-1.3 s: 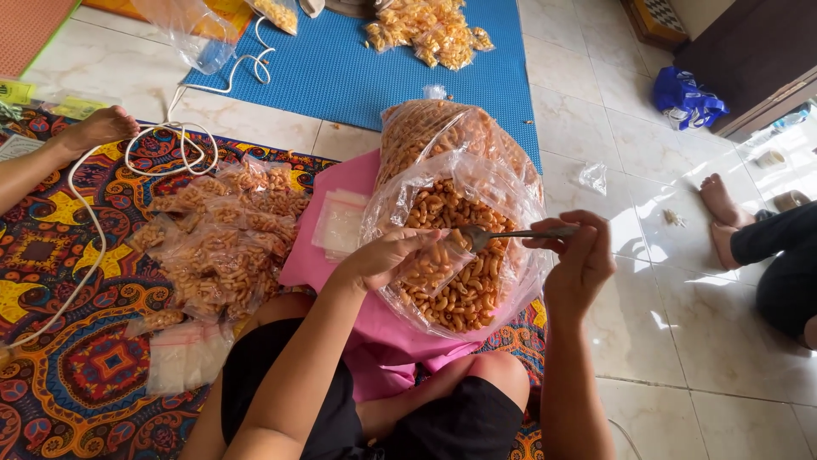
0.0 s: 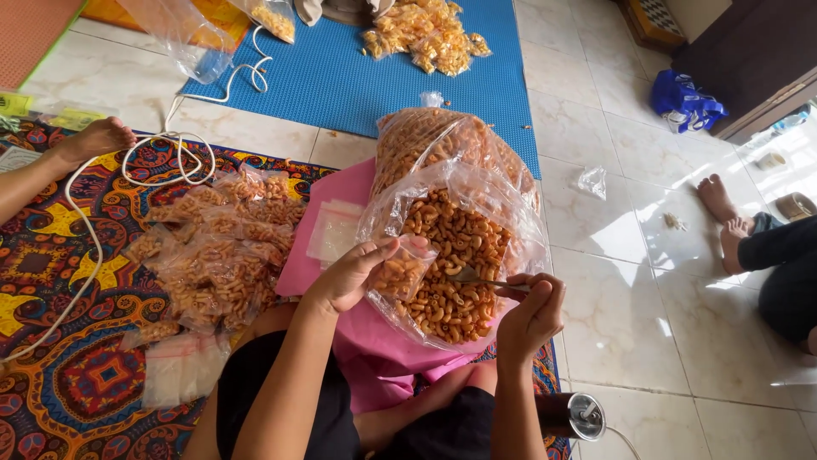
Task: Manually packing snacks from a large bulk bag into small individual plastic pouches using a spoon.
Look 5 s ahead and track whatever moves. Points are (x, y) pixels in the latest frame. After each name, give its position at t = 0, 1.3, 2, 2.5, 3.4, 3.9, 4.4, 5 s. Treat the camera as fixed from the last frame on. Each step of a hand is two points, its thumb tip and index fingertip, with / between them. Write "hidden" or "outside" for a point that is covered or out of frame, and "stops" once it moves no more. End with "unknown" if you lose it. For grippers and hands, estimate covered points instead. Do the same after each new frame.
metal spoon: (492, 282) (512, 268) (494, 344) (486, 345) (476, 392) (506, 440) (497, 425) (511, 443)
small plastic pouch of snacks: (402, 270) (435, 284) (444, 296) (445, 299) (379, 342) hidden hidden hidden
left hand: (398, 235)/(419, 246) (436, 253)/(453, 265) (450, 275)/(468, 273) (459, 301)/(461, 290) (374, 323)/(392, 320) (209, 254)/(190, 230) (333, 219)/(319, 219) (331, 217)/(326, 207)
right hand: (552, 283)/(528, 284) (622, 300)/(588, 284) (481, 292)/(482, 287) (471, 300)/(472, 297) (470, 352)/(459, 344) (516, 373)/(500, 373) (490, 370)/(475, 371) (507, 384)/(491, 384)

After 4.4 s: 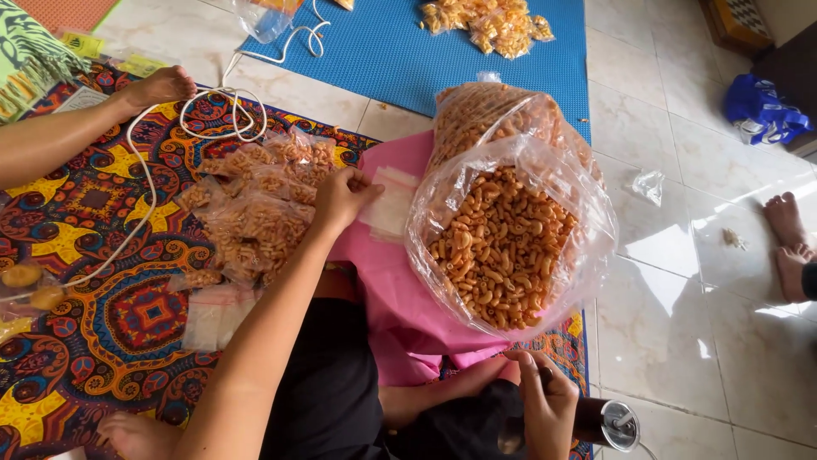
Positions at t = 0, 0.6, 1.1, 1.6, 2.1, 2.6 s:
metal spoon: (526, 411) (539, 432) (543, 433) (517, 403) (499, 383) hidden
small empty clear pouch: (389, 204) (393, 200) (384, 201) (423, 276) (457, 309) (490, 296)
left hand: (380, 191)/(366, 189) (381, 187)/(377, 177) (373, 191)/(374, 193) (416, 270)/(416, 270) (451, 321)/(450, 297) (461, 327)/(472, 313)
right hand: (525, 357)/(509, 356) (540, 373)/(523, 372) (544, 373)/(526, 369) (509, 352)/(497, 343) (478, 338)/(477, 328) (470, 341)/(471, 321)

